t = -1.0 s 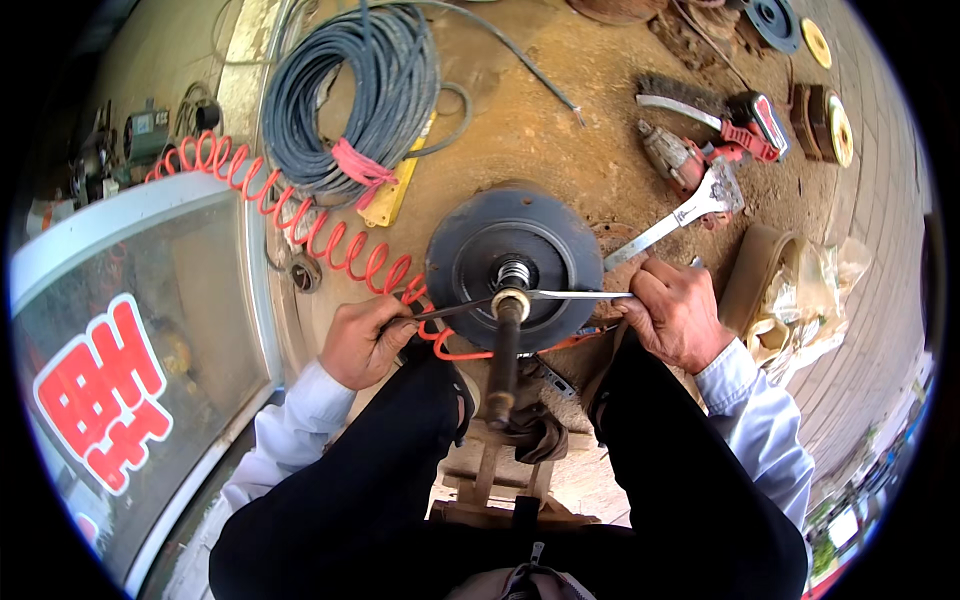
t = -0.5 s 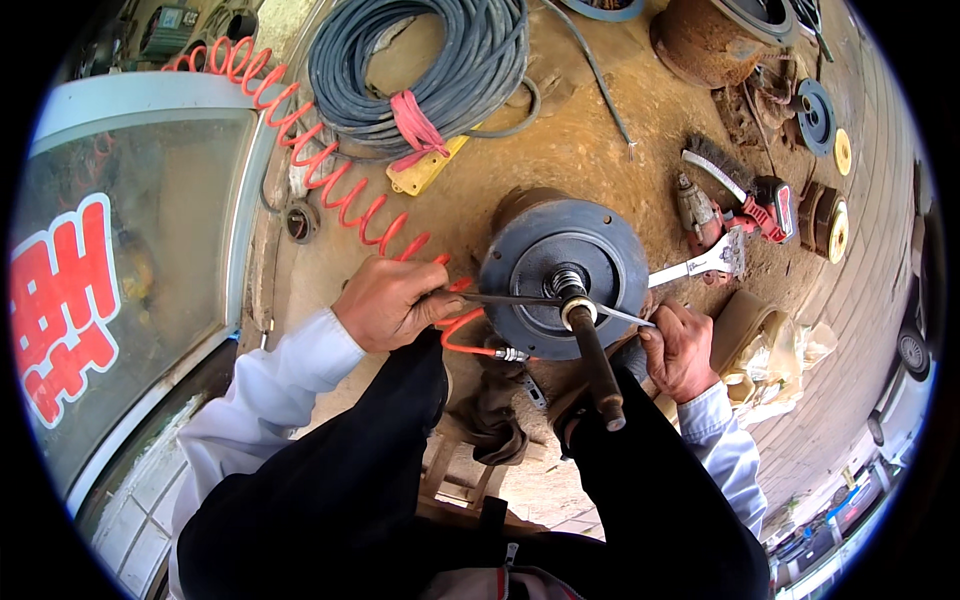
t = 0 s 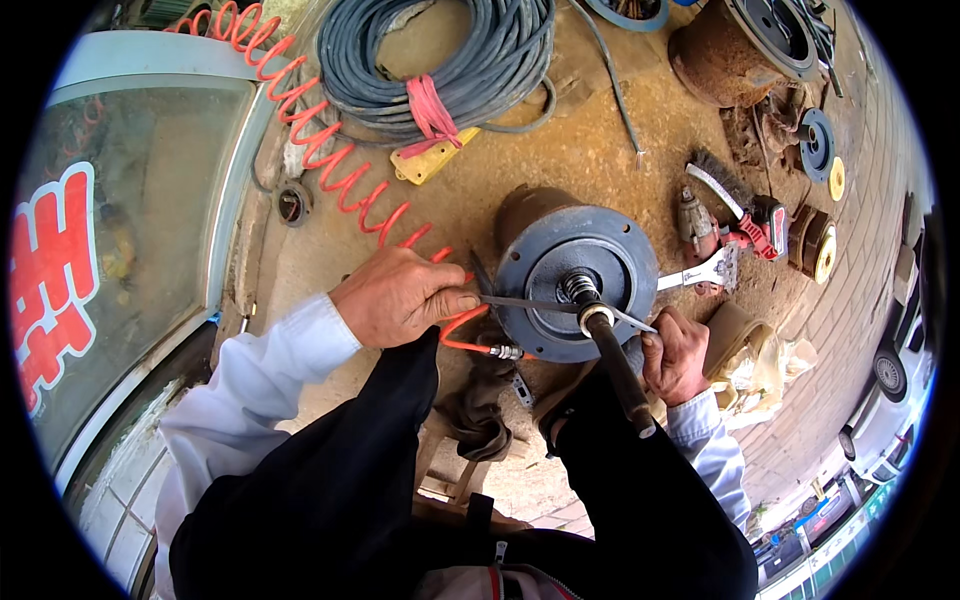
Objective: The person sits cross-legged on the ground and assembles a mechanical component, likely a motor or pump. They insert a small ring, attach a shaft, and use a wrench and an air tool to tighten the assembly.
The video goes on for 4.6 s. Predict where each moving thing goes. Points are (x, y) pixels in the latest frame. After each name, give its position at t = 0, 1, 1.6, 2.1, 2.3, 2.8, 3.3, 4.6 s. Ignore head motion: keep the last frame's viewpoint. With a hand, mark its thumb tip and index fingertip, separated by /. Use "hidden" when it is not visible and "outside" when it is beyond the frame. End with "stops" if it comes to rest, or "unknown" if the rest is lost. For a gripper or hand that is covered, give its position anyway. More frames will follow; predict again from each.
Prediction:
dark flat metal prying tool: (502, 301) (494, 292) (519, 302) (442, 271) (362, 231) hidden hidden hidden
screwdriver with black handle: (645, 327) (641, 325) (670, 313) (692, 303) (695, 302) (682, 302) (687, 314) (687, 314)
left hand: (471, 307)/(437, 296) (453, 299)/(427, 288) (479, 313)/(445, 307) (426, 282)/(404, 281) (360, 260)/(354, 270) (342, 276)/(337, 272) (529, 321)/(570, 272) (533, 300)/(555, 275)
right hand: (639, 331)/(659, 341) (637, 330)/(656, 340) (650, 336)/(664, 348) (677, 322)/(671, 341) (676, 311)/(674, 330) (673, 317)/(681, 322) (613, 329)/(622, 326) (608, 338)/(618, 339)

